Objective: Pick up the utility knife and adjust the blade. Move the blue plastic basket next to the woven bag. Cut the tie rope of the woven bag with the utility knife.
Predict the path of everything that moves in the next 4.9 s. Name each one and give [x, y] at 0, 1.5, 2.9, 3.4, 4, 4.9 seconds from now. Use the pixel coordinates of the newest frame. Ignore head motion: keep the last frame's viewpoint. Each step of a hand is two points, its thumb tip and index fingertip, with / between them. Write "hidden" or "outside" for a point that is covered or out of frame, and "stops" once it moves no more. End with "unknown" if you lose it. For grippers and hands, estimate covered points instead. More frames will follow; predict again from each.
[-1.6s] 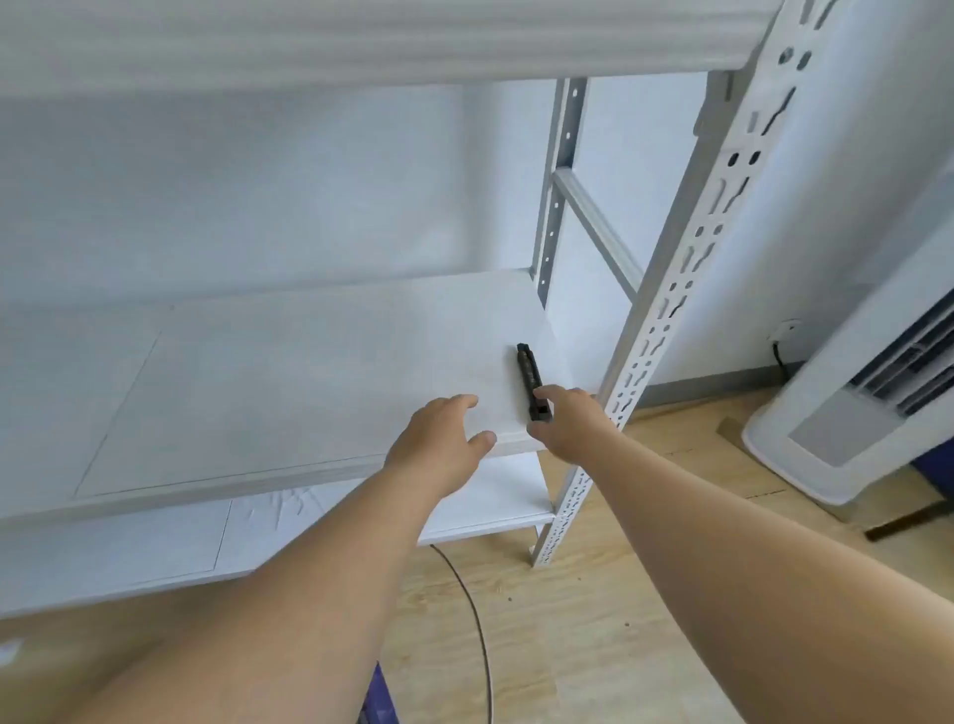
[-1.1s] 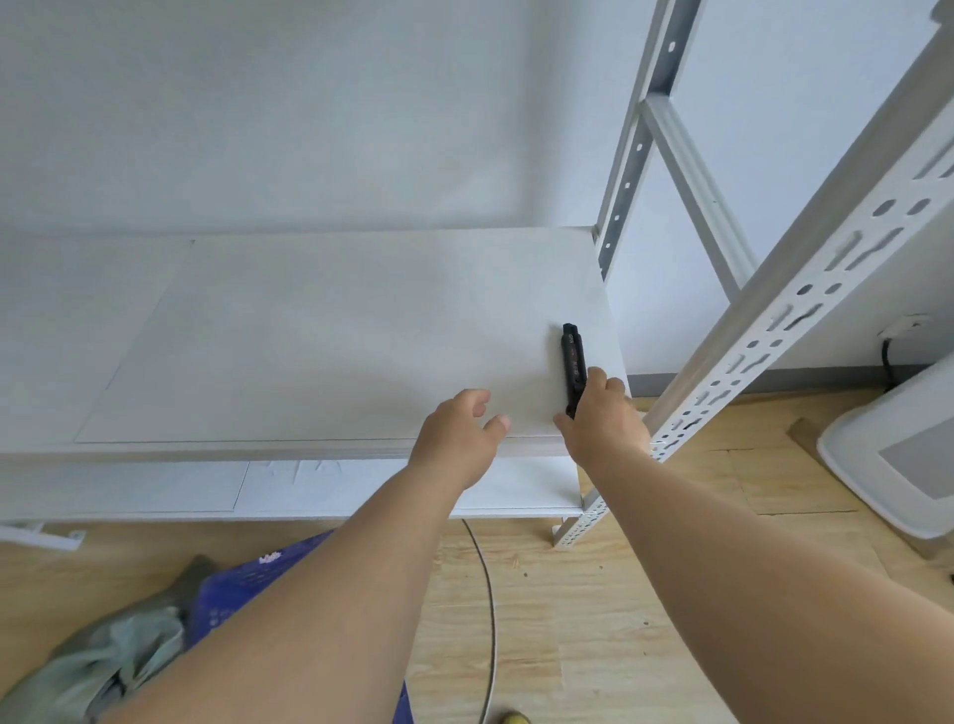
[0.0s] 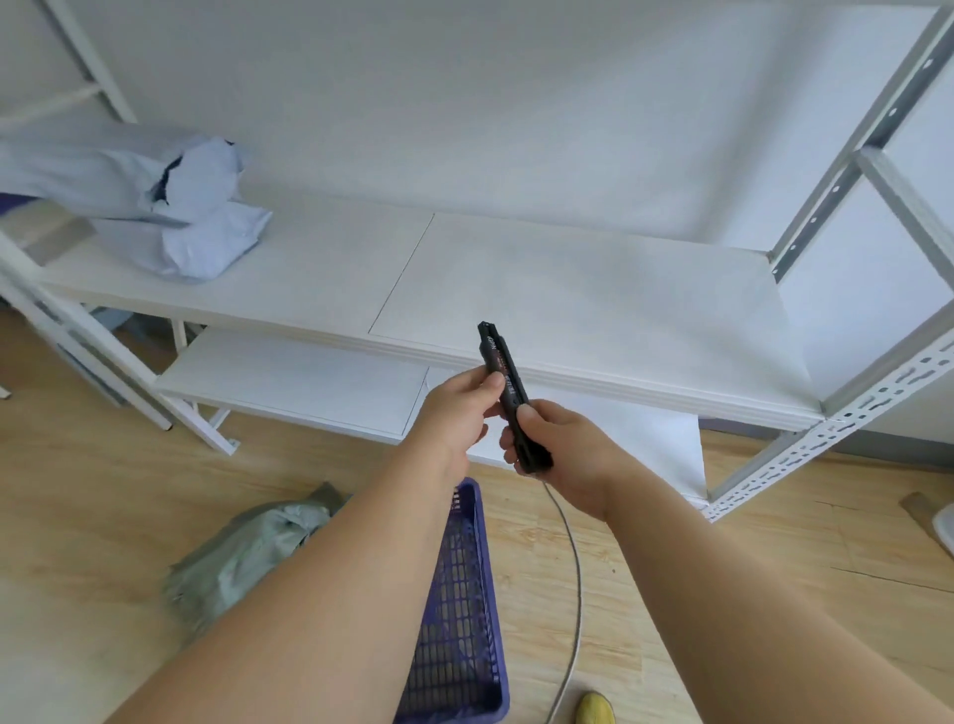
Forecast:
black utility knife: [513, 397] [454, 672] [522, 612] [342, 601] [328, 590] [351, 615]
blue plastic basket: [440, 612] [440, 612] [484, 603] [502, 593] stops
green woven bag: [253, 560] [253, 560] [253, 560] [253, 560] [262, 596] [288, 616]
left hand: [500, 377]/[514, 372] [360, 655]/[358, 637] [436, 607]/[421, 579] [279, 626]/[257, 611] [225, 629]/[224, 613] [305, 624]/[275, 596]
right hand: [519, 409]/[499, 422] [440, 676]/[444, 677] [530, 631]/[531, 603] [317, 605]/[321, 592] [304, 585]/[309, 568] [341, 605]/[342, 606]

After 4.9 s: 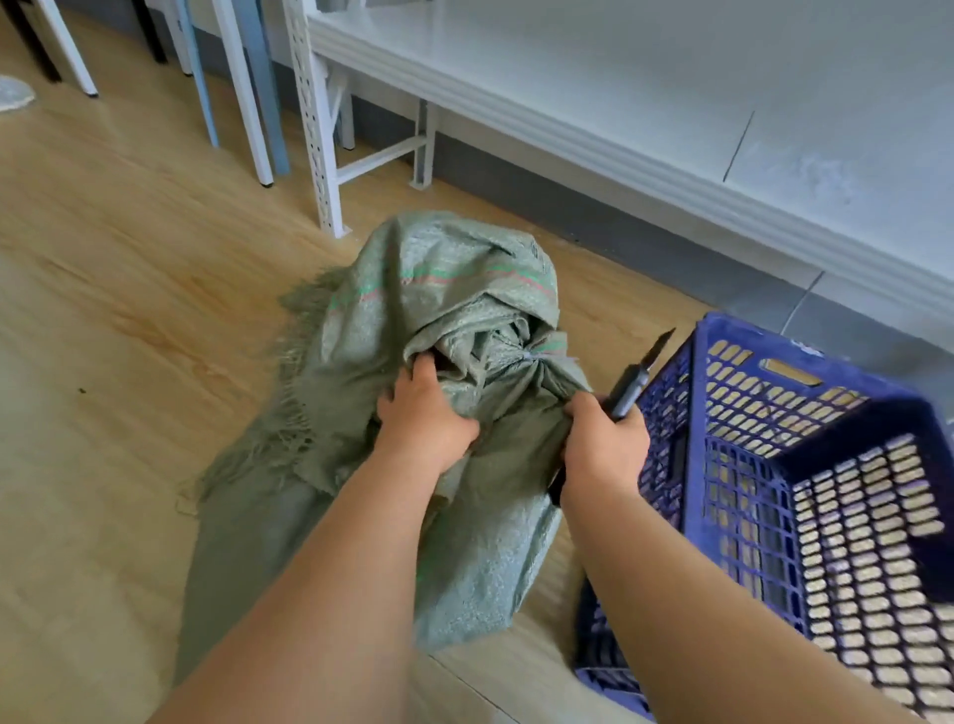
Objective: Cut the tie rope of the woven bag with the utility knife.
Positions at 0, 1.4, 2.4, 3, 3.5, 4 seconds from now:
black utility knife: [604, 422] [596, 319] [641, 417] [670, 427] [641, 444] [650, 450]
green woven bag: [395, 433] [469, 420] [457, 462] [475, 462] [460, 497] [461, 502]
thin white tie: hidden [528, 313] hidden [581, 365] [575, 392] [588, 399]
left hand: [481, 418]/[430, 350] [523, 366]/[559, 343] [558, 406]/[593, 353] [586, 377]/[605, 346] [587, 418]/[609, 388] [603, 403]/[591, 393]
right hand: [575, 403]/[581, 401] [554, 307]/[546, 290] [592, 394]/[604, 390] [613, 373]/[624, 395] [597, 406]/[613, 411] [604, 413]/[622, 414]

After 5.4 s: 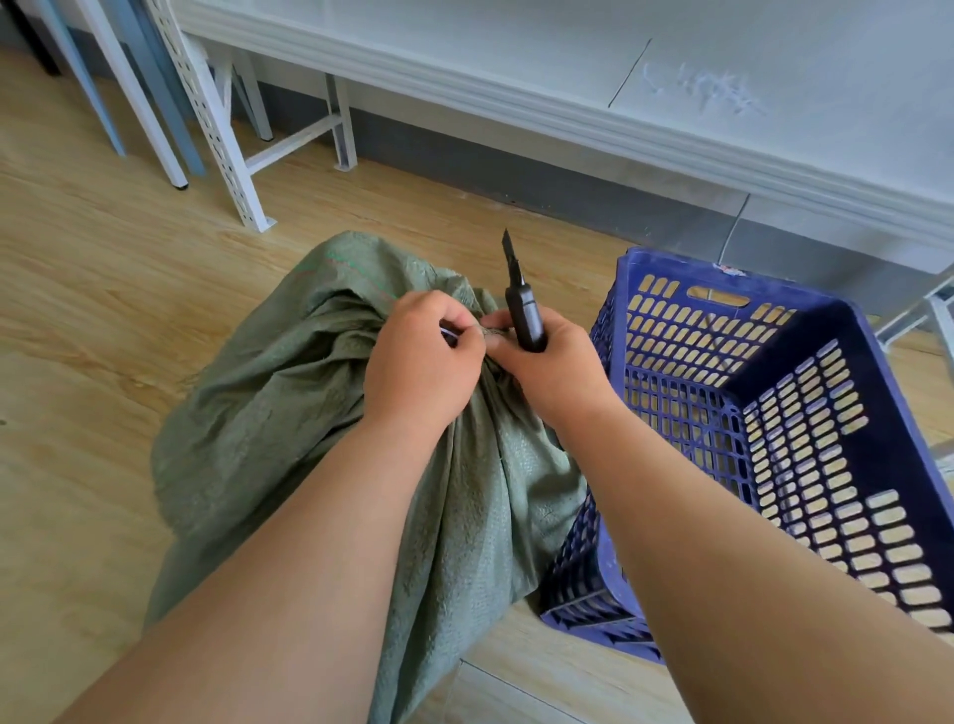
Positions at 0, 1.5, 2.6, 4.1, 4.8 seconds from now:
black utility knife: [529, 331] [541, 384] [519, 390] [532, 422] [533, 420]
left hand: [476, 328]/[472, 329] [478, 321]/[478, 316] [472, 322]/[477, 321] [476, 337]/[471, 307] [468, 324]/[469, 315]
right hand: [482, 337]/[485, 325] [519, 357]/[517, 352] [503, 368]/[501, 357] [515, 357]/[499, 389] [506, 343]/[498, 379]

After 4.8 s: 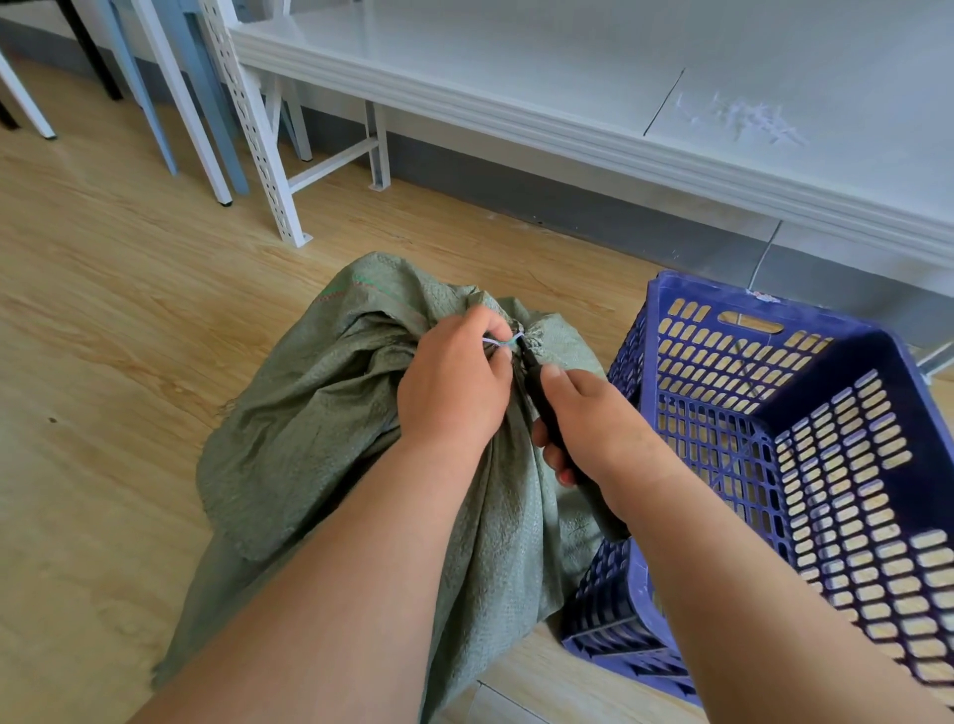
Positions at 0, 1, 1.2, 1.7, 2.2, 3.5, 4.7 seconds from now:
left hand: [505, 344]/[506, 335] [508, 339]/[515, 344] [497, 335]/[507, 340] [495, 336]/[505, 336] [505, 335]/[512, 336] [510, 322]/[509, 326] [499, 329]/[506, 331]

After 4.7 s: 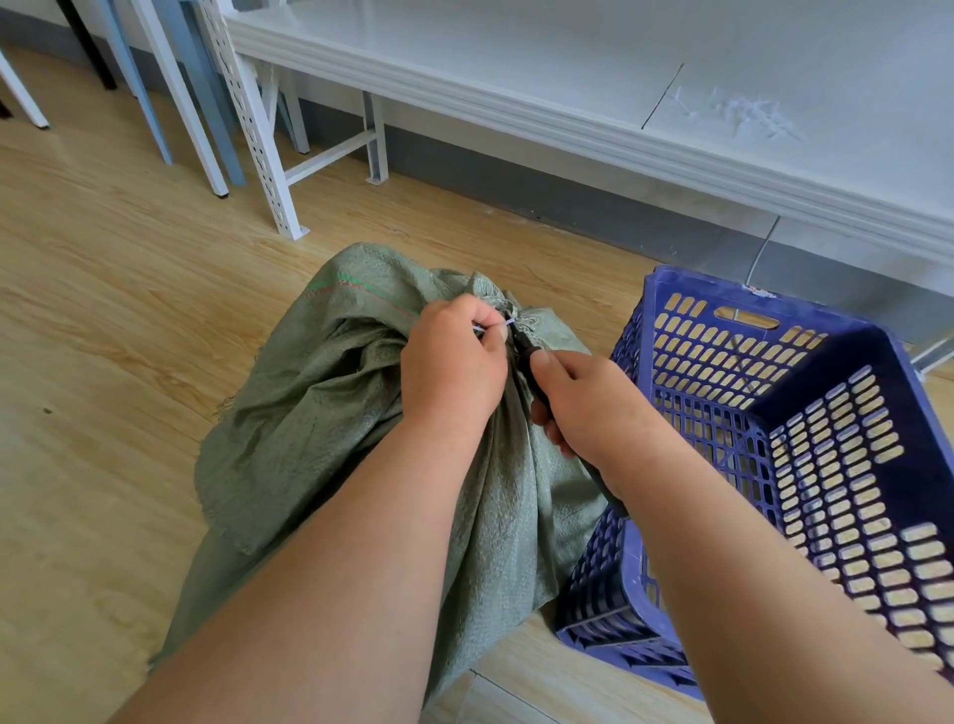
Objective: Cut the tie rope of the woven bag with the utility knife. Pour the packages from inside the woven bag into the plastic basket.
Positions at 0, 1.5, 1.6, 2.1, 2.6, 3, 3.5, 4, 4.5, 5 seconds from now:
black utility knife: [563, 418] [563, 356] [577, 338] [749, 258] [856, 211] [805, 215] [887, 168] [795, 264] [711, 414] [506, 295]
green woven bag: [388, 466] [388, 466] [388, 466] [388, 466] [388, 466] [388, 466] [388, 466] [388, 466] [388, 466] [421, 466]
thin white tie: [495, 325] [474, 263] [493, 207] [602, 223] [742, 116] [742, 116] [742, 116] [742, 116] [742, 116] hidden
left hand: [496, 320]/[503, 322] [490, 247]/[499, 254] [486, 186]/[492, 193] [659, 172]/[662, 175] [809, 118]/[782, 91] [792, 158]/[775, 144] [884, 224]/[859, 242] [812, 309]/[786, 312] [551, 317]/[548, 307] [463, 233]/[479, 246]
right hand: [534, 351]/[533, 396] [509, 330]/[512, 306] [523, 303]/[531, 276] [685, 222]/[691, 229] [803, 170]/[811, 187] [813, 139]/[786, 184] [889, 141]/[853, 160] [776, 279]/[762, 240] [663, 382]/[684, 402] [468, 327]/[499, 268]

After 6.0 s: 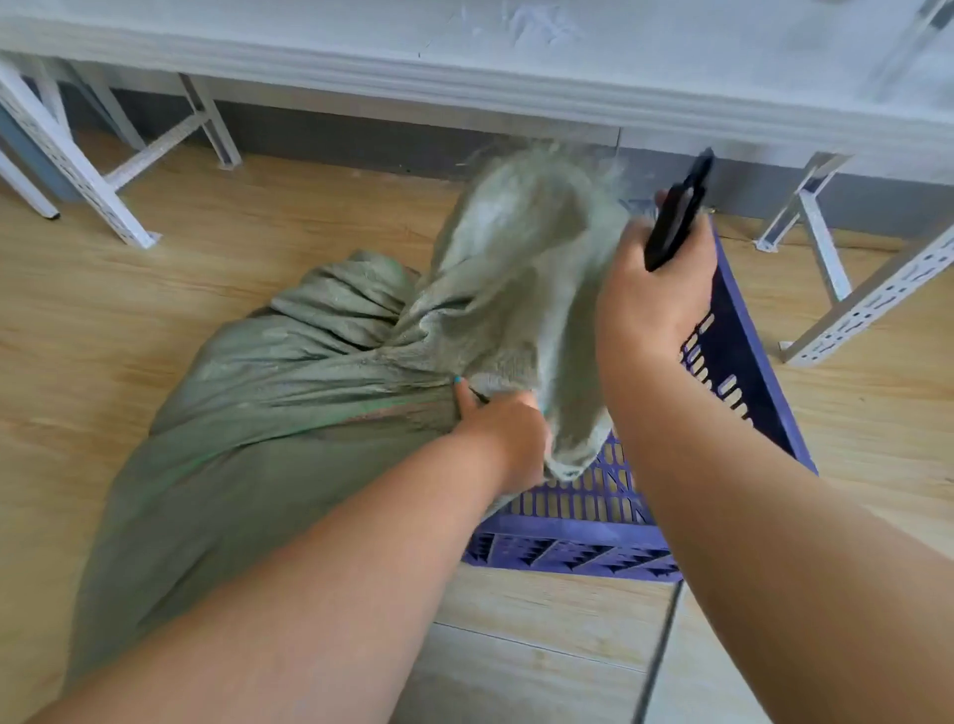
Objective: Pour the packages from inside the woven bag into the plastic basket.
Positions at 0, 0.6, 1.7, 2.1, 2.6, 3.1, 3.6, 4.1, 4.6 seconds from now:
black utility knife: [675, 219] [581, 287] [519, 178] [532, 358] [511, 281] [565, 393] [584, 283] [514, 284] [526, 240]
green woven bag: [350, 425] [345, 452] [315, 409] [326, 416] [330, 410] [336, 403] [355, 406] [336, 394] [343, 386]
left hand: [507, 444]/[520, 468] [458, 389]/[457, 358] [494, 449]/[492, 365] [506, 430]/[491, 359] [421, 420]/[464, 339] [483, 476]/[492, 460] [493, 492]/[474, 500] [454, 425]/[474, 378] [461, 454]/[480, 378]
right hand: [645, 217]/[656, 199] [568, 296]/[567, 293] [523, 203]/[516, 181] [488, 341]/[503, 330] [488, 296]/[491, 279] [529, 395]/[536, 380] [567, 292]/[566, 285] [478, 289]/[495, 273] [490, 237]/[501, 238]

